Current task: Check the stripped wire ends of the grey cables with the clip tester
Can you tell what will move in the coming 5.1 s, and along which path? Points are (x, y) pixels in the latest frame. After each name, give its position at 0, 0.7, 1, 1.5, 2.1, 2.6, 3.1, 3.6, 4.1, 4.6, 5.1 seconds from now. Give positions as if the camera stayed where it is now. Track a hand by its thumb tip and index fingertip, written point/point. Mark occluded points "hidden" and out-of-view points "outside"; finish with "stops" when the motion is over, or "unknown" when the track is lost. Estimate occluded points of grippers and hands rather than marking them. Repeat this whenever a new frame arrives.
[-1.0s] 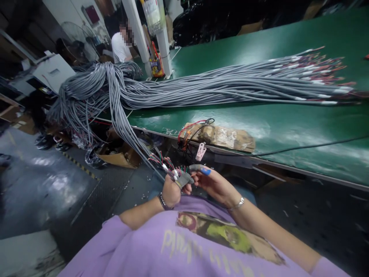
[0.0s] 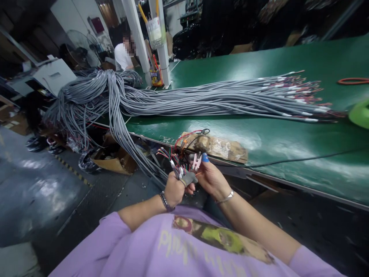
bunch of grey cables with stripped ends: (176, 171) (173, 177) (176, 178) (200, 199) (167, 183) (175, 185) (166, 181) (174, 180) (170, 178) (170, 178) (175, 183)
left hand: (196, 171)/(193, 181) (188, 176)/(194, 182) (192, 182)/(195, 188) (207, 209)/(205, 210) (186, 186)/(193, 183) (192, 191)/(188, 194) (184, 183)/(181, 189) (194, 186)/(185, 189) (187, 178)/(184, 187) (191, 183)/(183, 192) (195, 190)/(186, 198)

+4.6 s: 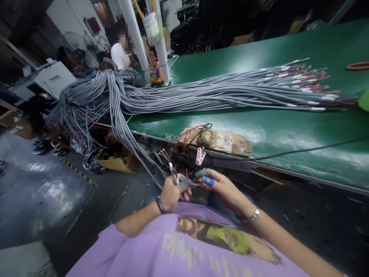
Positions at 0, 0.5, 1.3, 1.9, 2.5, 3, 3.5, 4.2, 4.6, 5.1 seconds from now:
bunch of grey cables with stripped ends: (174, 175) (179, 179) (172, 177) (177, 163) (179, 164) (177, 171) (179, 169) (176, 173) (184, 177) (178, 173)
left hand: (195, 179)/(188, 187) (199, 185)/(191, 193) (192, 178)/(186, 186) (198, 172)/(192, 178) (199, 173)/(192, 179) (198, 174)/(194, 182) (200, 170)/(194, 181) (196, 176)/(190, 185) (206, 184)/(196, 190) (199, 176)/(190, 186)
right hand: (199, 177)/(197, 176) (192, 177)/(194, 180) (206, 166)/(201, 174) (206, 150)/(201, 164) (204, 148)/(194, 156) (203, 152)/(193, 155) (201, 150)/(196, 157) (204, 166)/(195, 174) (192, 176)/(196, 180) (199, 170)/(197, 175)

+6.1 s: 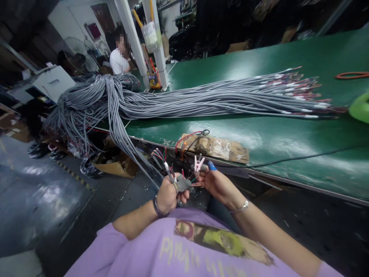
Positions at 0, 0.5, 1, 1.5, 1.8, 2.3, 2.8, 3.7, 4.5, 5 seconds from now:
bunch of grey cables with stripped ends: (170, 173) (175, 170) (174, 174) (175, 177) (175, 179) (176, 180) (178, 181) (179, 174) (172, 179) (176, 176)
left hand: (192, 179)/(185, 186) (197, 177)/(190, 184) (197, 182)/(189, 189) (198, 182)/(190, 190) (197, 183)/(189, 192) (199, 187)/(192, 194) (200, 188)/(190, 191) (202, 179)/(192, 186) (192, 180)/(187, 188) (197, 175)/(189, 181)
right hand: (202, 162)/(195, 170) (201, 156)/(193, 161) (203, 155)/(192, 163) (194, 173)/(191, 176) (192, 178)/(193, 180) (192, 178)/(192, 182) (202, 162)/(200, 170) (202, 159)/(193, 162) (201, 157)/(194, 164) (198, 155)/(194, 161)

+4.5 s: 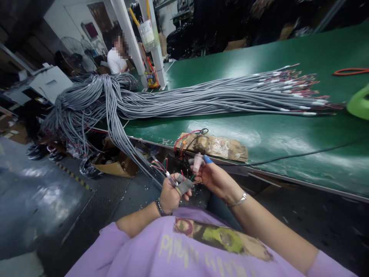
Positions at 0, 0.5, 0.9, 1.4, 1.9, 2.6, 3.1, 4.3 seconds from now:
bunch of grey cables with stripped ends: (171, 178) (176, 176) (175, 179) (185, 188) (176, 181) (170, 178) stops
left hand: (191, 179)/(187, 187) (197, 175)/(188, 181) (196, 178)/(188, 184) (205, 196)/(194, 198) (198, 186)/(193, 197) (189, 179)/(189, 191) stops
right hand: (200, 156)/(193, 163) (197, 154)/(193, 160) (203, 158)/(192, 167) (187, 187)/(191, 189) (191, 183)/(195, 186) (188, 178)/(191, 182) stops

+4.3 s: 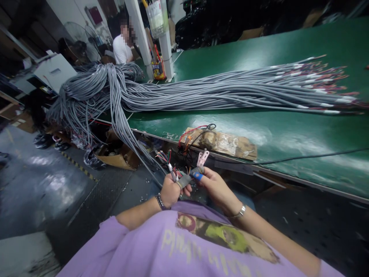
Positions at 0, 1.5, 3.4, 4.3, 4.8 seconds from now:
bunch of grey cables with stripped ends: (173, 173) (175, 174) (157, 165) (155, 172) (162, 170)
left hand: (192, 174)/(189, 186) (195, 177)/(189, 188) (178, 178)/(175, 177) (177, 185)/(174, 185) (186, 183)/(179, 185)
right hand: (191, 171)/(194, 177) (188, 173)/(192, 178) (215, 193)/(212, 188) (223, 212)/(216, 209) (222, 204)/(218, 202)

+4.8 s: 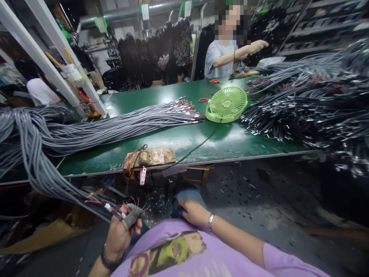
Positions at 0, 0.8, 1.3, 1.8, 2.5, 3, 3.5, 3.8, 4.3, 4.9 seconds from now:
bunch of grey cables with stripped ends: (113, 211) (127, 193) (129, 192) (132, 192) (129, 199) (131, 195) (130, 199) (130, 202) stops
left hand: (139, 210)/(136, 217) (147, 195)/(148, 203) (148, 194)/(149, 201) (150, 195)/(149, 200) (148, 194)/(150, 204) (149, 189)/(150, 203) (148, 191)/(151, 202) (148, 194)/(151, 203) (147, 192)/(151, 202) (148, 193)/(150, 205)
right hand: (181, 211)/(179, 211) (148, 171)/(147, 183) (146, 167)/(144, 181) (147, 169)/(143, 180) (146, 171)/(143, 179) (146, 172)/(145, 181) (147, 171)/(145, 179) (148, 171)/(144, 178) (146, 173)/(143, 180) (150, 176)/(147, 187)

